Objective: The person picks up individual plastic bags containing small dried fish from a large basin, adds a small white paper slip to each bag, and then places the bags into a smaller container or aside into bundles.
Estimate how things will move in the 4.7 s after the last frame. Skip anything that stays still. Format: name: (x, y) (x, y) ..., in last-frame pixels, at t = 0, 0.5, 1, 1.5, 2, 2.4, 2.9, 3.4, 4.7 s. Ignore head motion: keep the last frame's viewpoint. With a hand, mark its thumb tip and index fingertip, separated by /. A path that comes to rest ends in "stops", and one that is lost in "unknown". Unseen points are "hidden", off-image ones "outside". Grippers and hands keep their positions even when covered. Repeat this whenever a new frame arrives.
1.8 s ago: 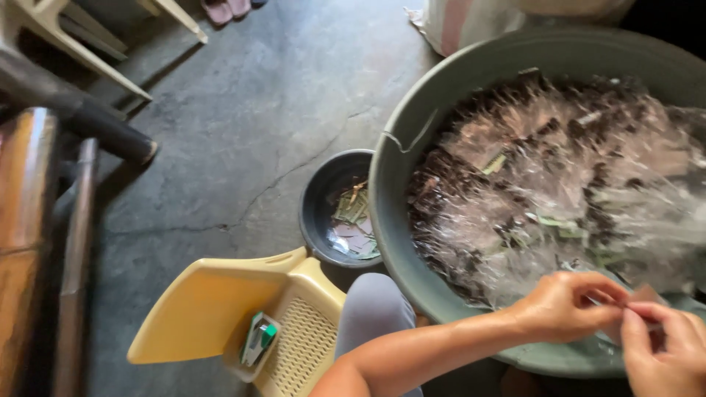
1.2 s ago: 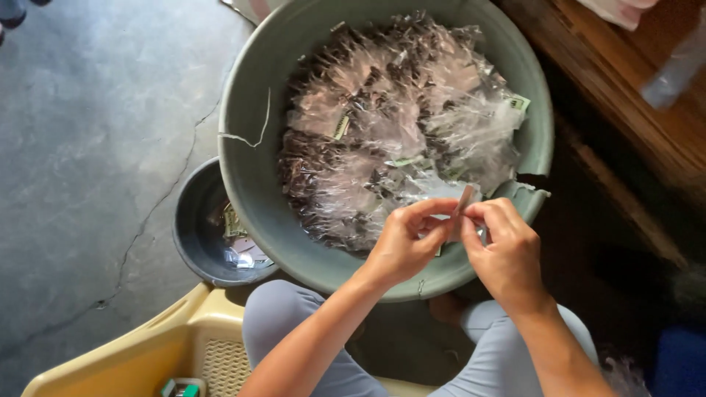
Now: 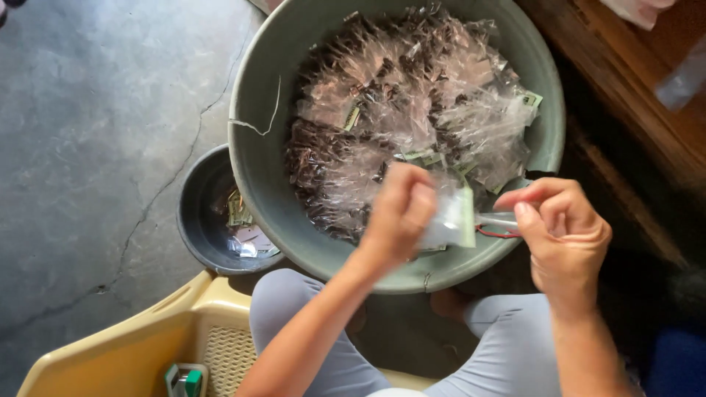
bundle of clear labelled plastic bags on a string: (447, 217) (469, 235) (478, 218) (435, 231) (455, 225) (470, 239) (468, 222) (441, 231) (477, 254)
small clear bag with paper label: hidden hidden (309, 102) (442, 208) (454, 210) hidden hidden hidden hidden
small clear bag with paper label: hidden hidden hidden hidden hidden hidden (394, 117) (439, 191) hidden
left hand: (421, 192)/(427, 185) (480, 171)/(478, 160) (318, 132)/(318, 129) (425, 223)/(439, 207) (449, 233)/(454, 230) (465, 220)/(473, 218) (398, 145)/(404, 145) (431, 199)/(437, 180) (494, 228)/(494, 220)
right hand: (515, 204)/(539, 221) (516, 201)/(513, 197) (531, 195)/(530, 194) (445, 221)/(442, 224) (457, 235)/(450, 227) (478, 233)/(482, 222) (543, 209)/(535, 213) (467, 206)/(468, 205) (499, 232)/(497, 225)

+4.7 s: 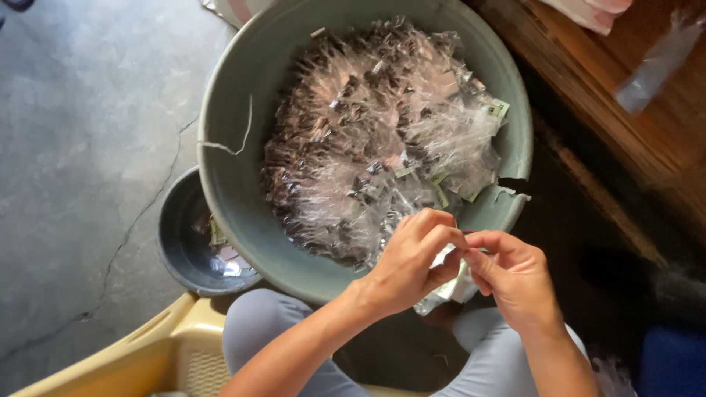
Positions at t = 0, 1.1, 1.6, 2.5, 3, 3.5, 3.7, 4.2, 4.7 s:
bundle of clear labelled plastic bags on a string: (443, 276) (419, 267) (424, 253) (449, 240) (439, 240) (414, 255) (414, 268) (419, 252) (431, 241)
small clear bag with paper label: hidden hidden hidden hidden (381, 114) (419, 202) (429, 219) hidden hidden
left hand: (457, 249)/(456, 242) (420, 245)/(422, 220) (420, 240)/(430, 233) (482, 150)/(480, 136) (394, 137)/(390, 137) (401, 217)/(413, 203) (410, 238)/(426, 219) (402, 249)/(408, 249) (416, 164)/(422, 160)
right hand: (466, 250)/(464, 243) (433, 231)/(433, 232) (428, 240)/(428, 229) (499, 252)/(495, 256) (485, 244)/(481, 247) (444, 224)/(445, 222) (427, 228)/(427, 226) (438, 265)/(443, 255) (487, 249)/(485, 246)

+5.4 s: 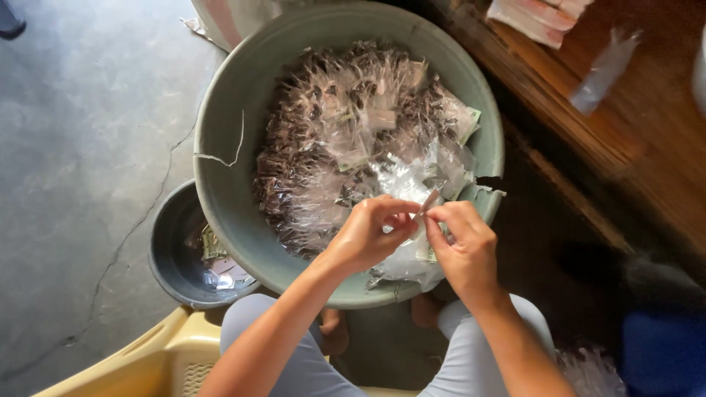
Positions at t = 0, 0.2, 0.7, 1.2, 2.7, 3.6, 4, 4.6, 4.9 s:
bundle of clear labelled plastic bags on a string: (410, 248) (409, 247) (411, 251) (422, 240) (406, 254) (404, 246) (394, 238) (401, 237) (408, 232)
small clear bag with paper label: hidden hidden (429, 163) (423, 161) (405, 213) (410, 224) hidden hidden hidden
left hand: (410, 228)/(424, 210) (408, 222)/(419, 219) (415, 250)/(424, 246) (421, 192)/(423, 190) (397, 235)/(408, 225) (405, 223)/(416, 213) (396, 219)/(401, 224) (377, 189)/(386, 192) (346, 162)/(352, 158)
right hand: (428, 214)/(426, 213) (422, 222)/(421, 216) (424, 256)/(423, 245) (431, 274)/(434, 275) (410, 221)/(407, 208) (415, 226)/(417, 216) (411, 239)/(415, 230) (462, 244)/(464, 243) (456, 240)/(454, 237)

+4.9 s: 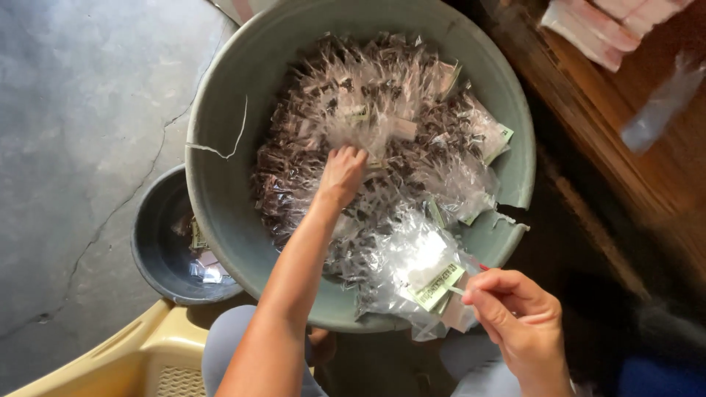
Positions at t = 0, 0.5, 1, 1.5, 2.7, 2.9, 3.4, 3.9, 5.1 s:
bundle of clear labelled plastic bags on a string: (421, 273) (414, 282) (401, 306) (407, 296) (415, 295) (414, 297) (420, 301) (421, 280) (413, 301)
small clear bag with paper label: (359, 138) (356, 140) (414, 255) (423, 257) hidden hidden hidden hidden hidden
small clear bag with paper label: (400, 127) (400, 127) (400, 127) (400, 127) (400, 127) (400, 127) (400, 127) (398, 130) (434, 259)
left hand: (355, 165)/(361, 162) (354, 168)/(350, 157) (408, 270)/(409, 249) (409, 265)/(423, 250) (423, 270)/(427, 274) (421, 266)/(416, 266) (438, 289)/(442, 282) (388, 164)/(398, 160) (419, 256)/(434, 253)
right hand: (478, 293)/(475, 289) (461, 269)/(461, 267) (416, 261)/(415, 262) (424, 262)/(424, 266) (432, 265)/(446, 261) (430, 270)/(441, 261) (447, 280)/(449, 270) (485, 301)/(482, 296) (432, 260)/(434, 257)

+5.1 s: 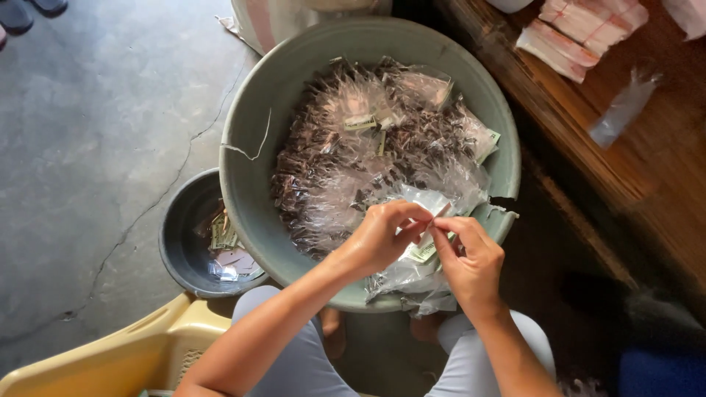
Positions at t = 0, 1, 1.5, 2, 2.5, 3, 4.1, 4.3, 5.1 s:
bundle of clear labelled plastic bags on a string: (417, 259) (424, 263) (425, 246) (420, 232) (417, 240) (419, 260) (440, 259) (428, 254) (420, 246)
small clear bag with paper label: (359, 114) (359, 114) (359, 114) (357, 117) (407, 154) (436, 217) hidden hidden hidden
left hand: (421, 225)/(433, 222) (429, 238)/(431, 233) (454, 234)/(456, 227) (355, 142)/(360, 135) (392, 181)/(407, 168) (418, 232)/(438, 213) (377, 285)/(385, 226) (416, 222)/(435, 192) (437, 262)/(444, 257)
right hand: (432, 225)/(433, 220) (436, 239)/(442, 226) (463, 240)/(461, 232) (471, 246)/(471, 245) (460, 229)/(461, 230) (439, 218)/(439, 218) (467, 211)/(461, 219) (445, 227)/(442, 248) (425, 242)/(424, 243)

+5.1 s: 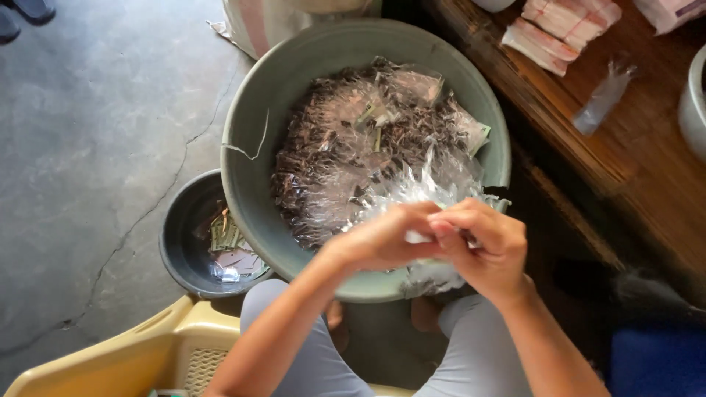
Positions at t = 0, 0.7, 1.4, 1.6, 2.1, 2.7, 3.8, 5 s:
bundle of clear labelled plastic bags on a string: (425, 226) (394, 248) (413, 225) (423, 255) (422, 245) (436, 248) outside hidden
left hand: (441, 242)/(447, 237) (432, 209)/(442, 213) (449, 227)/(452, 229) (450, 233)/(444, 236) (434, 243)/(440, 219) (449, 243)/(462, 242) unknown
right hand: (431, 219)/(430, 220) (452, 220)/(446, 212) (458, 228)/(456, 228) (456, 226)/(457, 220) (454, 243)/(441, 244) (447, 247)/(446, 245) outside (553, 336)/(553, 324)

